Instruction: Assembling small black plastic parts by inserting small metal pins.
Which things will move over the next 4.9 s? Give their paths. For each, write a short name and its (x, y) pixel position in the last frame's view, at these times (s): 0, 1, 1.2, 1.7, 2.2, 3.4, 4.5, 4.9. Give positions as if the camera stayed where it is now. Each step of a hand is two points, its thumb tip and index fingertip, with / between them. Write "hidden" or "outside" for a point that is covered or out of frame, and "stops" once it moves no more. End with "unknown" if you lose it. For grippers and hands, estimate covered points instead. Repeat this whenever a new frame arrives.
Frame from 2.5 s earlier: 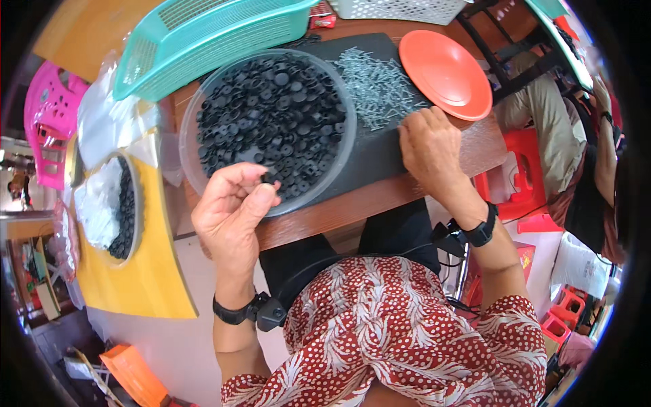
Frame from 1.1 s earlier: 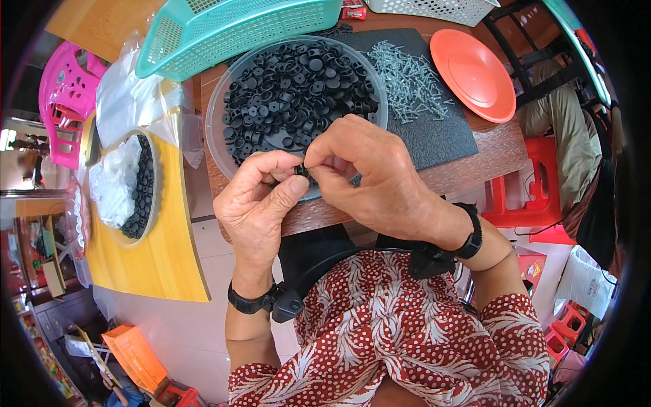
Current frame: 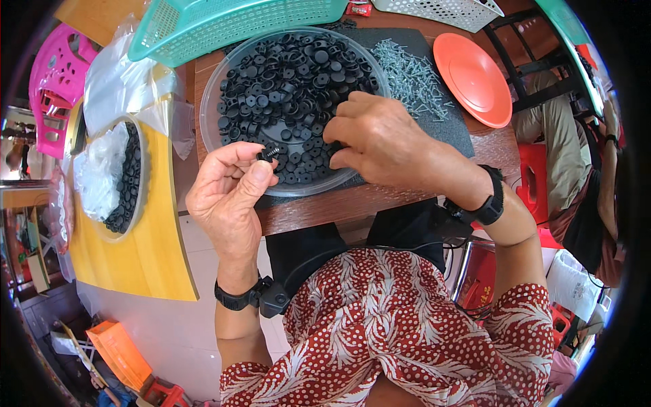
small black plastic wheel: (264, 156) (279, 167) (280, 169) (291, 166) (295, 166) (295, 166) (296, 172) (303, 176)
small metal pin: (274, 152) (289, 163) (289, 166) (299, 163) hidden hidden hidden hidden
black plastic cap housing: hidden (303, 159) (303, 161) (311, 156) (308, 158) (306, 159) (304, 170) (309, 174)
left hand: (264, 161)/(252, 146) (280, 175)/(266, 157) (278, 177)/(267, 159) (292, 175)/(277, 157) (302, 175)/(285, 160) (304, 173)/(287, 163) (311, 185)/(289, 156) (317, 189)/(297, 159)
right hand: (340, 154)/(338, 142) (306, 172)/(303, 154) (313, 169)/(303, 149) (324, 158)/(307, 143) (321, 159)/(303, 141) (318, 160)/(302, 145) (317, 164)/(308, 152) (321, 168)/(317, 161)

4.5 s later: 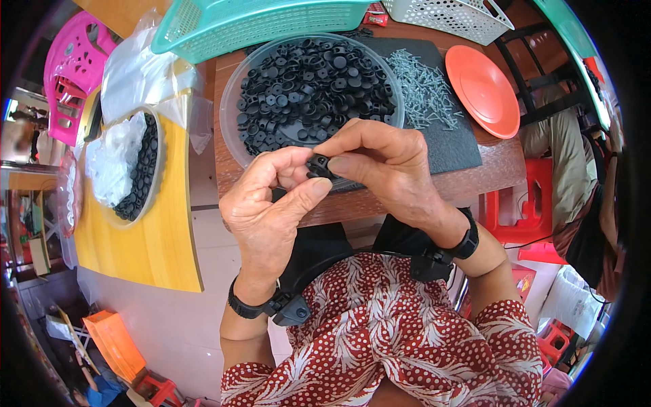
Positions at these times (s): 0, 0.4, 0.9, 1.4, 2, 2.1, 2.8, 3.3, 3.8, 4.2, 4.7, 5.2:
small black plastic wheel: (313, 168) (319, 172) (325, 173) (329, 176) (324, 168) hidden hidden hidden hidden hidden hidden hidden
black plastic cap housing: (320, 166) (326, 170) (330, 171) (332, 176) (329, 167) hidden hidden hidden hidden hidden hidden hidden
small black plastic wheel: hidden hidden hidden hidden hidden hidden hidden hidden (286, 145) (295, 160) stops
left hand: (326, 181)/(307, 152) (332, 185)/(315, 155) (338, 186)/(320, 168) (347, 189)/(316, 179) (336, 184)/(317, 171) (329, 178)/(312, 156) (279, 146)/(275, 131) (295, 144)/(290, 138) (288, 154)/(283, 144) (295, 167)/(290, 154) (293, 170)/(287, 155) (289, 171)/(286, 153)
right hand: (334, 162)/(326, 149) (337, 166)/(334, 159) (342, 166)/(339, 158) (343, 171)/(345, 166) (339, 168)/(333, 155) (356, 132)/(348, 123) (451, 6)/outside (433, 95)/(433, 88) (432, 137)/(427, 132) (426, 140)/(428, 133) (424, 141)/(430, 140) (429, 141)/(434, 141)

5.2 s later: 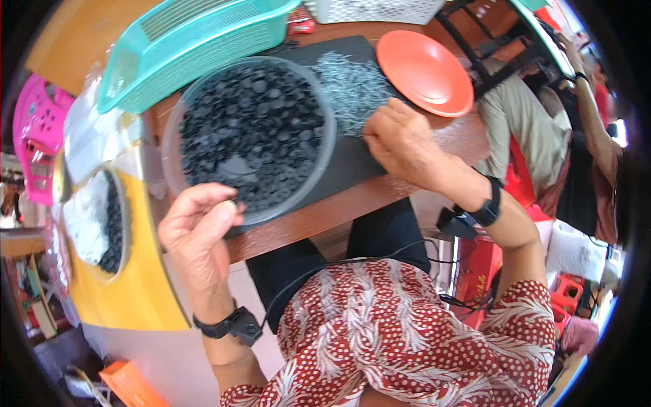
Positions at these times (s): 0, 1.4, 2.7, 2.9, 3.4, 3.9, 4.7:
small black plastic wheel: (232, 199) (253, 201) (220, 202) (213, 199) (219, 194) (221, 196) (240, 195)
small metal pin: hidden (256, 198) (226, 197) (219, 193) (224, 190) (229, 192) hidden
black plastic cap housing: hidden hidden hidden hidden (234, 189) (242, 187) (254, 187)
left hand: (229, 206)/(223, 190) (258, 208)/(248, 189) (219, 211)/(209, 196) (213, 206)/(204, 190) (215, 202)/(210, 186) (220, 202)/(213, 187) (245, 205)/(229, 190)
right hand: (374, 139)/(378, 138) (269, 199)/(272, 190) (234, 147)/(224, 143) (240, 172)/(233, 163) (248, 199)/(241, 178) (256, 194)/(247, 176) (267, 188)/(249, 175)

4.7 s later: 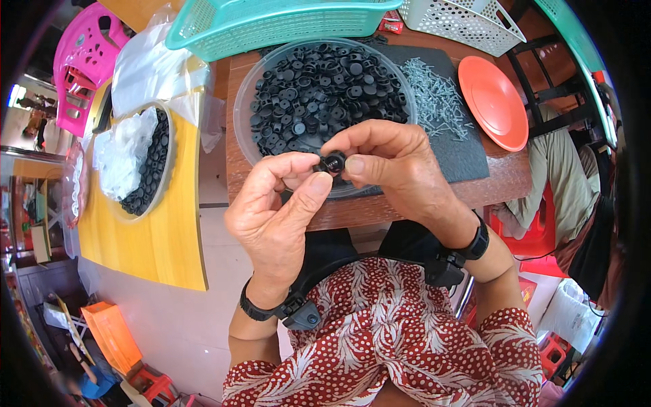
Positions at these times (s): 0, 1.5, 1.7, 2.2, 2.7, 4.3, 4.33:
small black plastic wheel: (321, 166) (333, 171) (334, 171) (338, 171) (342, 173) (360, 171) (360, 171)
black plastic cap housing: (335, 162) (339, 170) (340, 170) (343, 171) (347, 172) (365, 170) (365, 171)
left hand: (325, 177)/(311, 158) (344, 186)/(327, 151) (345, 187)/(330, 152) (349, 182)/(334, 155) (355, 183)/(334, 168) (375, 179)/(359, 157) (377, 181)/(360, 159)
right hand: (347, 166)/(332, 149) (348, 166)/(344, 155) (349, 167)/(345, 156) (353, 170)/(350, 160) (356, 172)/(357, 166) (372, 189)/(378, 151) (372, 191)/(379, 153)

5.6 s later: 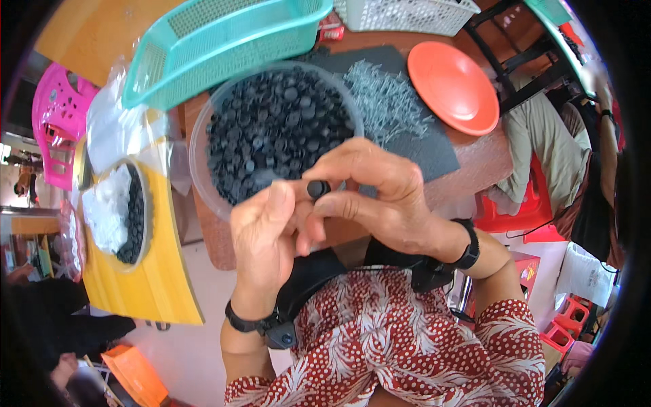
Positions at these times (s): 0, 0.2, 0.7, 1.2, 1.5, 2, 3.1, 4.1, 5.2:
small black plastic wheel: (316, 189) (338, 153) hidden hidden hidden hidden hidden hidden hidden
black plastic cap housing: (320, 188) (342, 154) hidden hidden hidden hidden hidden hidden hidden
left hand: (279, 190)/(314, 191) (259, 201)/(272, 197) (209, 189)/(208, 177) (212, 175)/(209, 156) (228, 173)/(224, 152) (242, 187)/(241, 175) (245, 209)/(241, 196) (286, 220)/(287, 193) (303, 222)/(289, 203)
right hand: (324, 209)/(316, 179) (344, 169)/(342, 146) outside (397, 105)/(394, 98) (399, 124)/(396, 119) (404, 142)/(401, 136) (407, 159)/(404, 152) (300, 214)/(298, 206) (306, 208)/(307, 212)

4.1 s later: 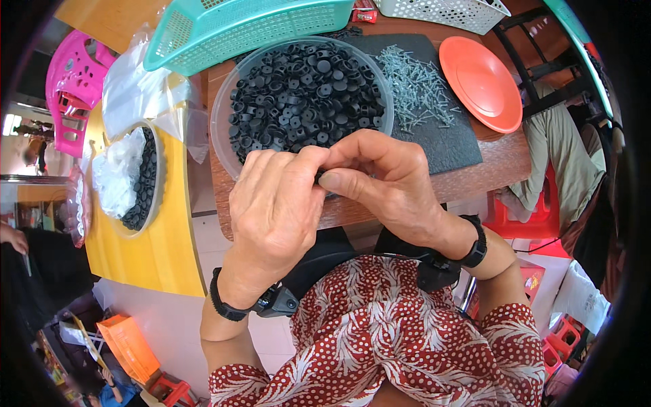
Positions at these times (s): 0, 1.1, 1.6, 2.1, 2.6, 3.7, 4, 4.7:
small black plastic wheel: (319, 177) (324, 176) (302, 172) (307, 171) (311, 175) (380, 153) (361, 146) (325, 126)
small metal pin: hidden hidden hidden hidden hidden (384, 148) (367, 148) hidden
left hand: (313, 182)/(321, 151) (333, 185)/(320, 162) (306, 178)/(293, 162) (307, 177)/(296, 159) (313, 182)/(301, 162) (389, 160)/(374, 142) (369, 148)/(355, 132) (329, 128)/(320, 119)
right hand: (330, 176)/(328, 168) (339, 168)/(338, 174) (382, 155)/(384, 151) (413, 139)/(411, 131) (415, 143)/(408, 134) (399, 144)/(391, 139) (383, 150)/(371, 141) (412, 138)/(407, 127)

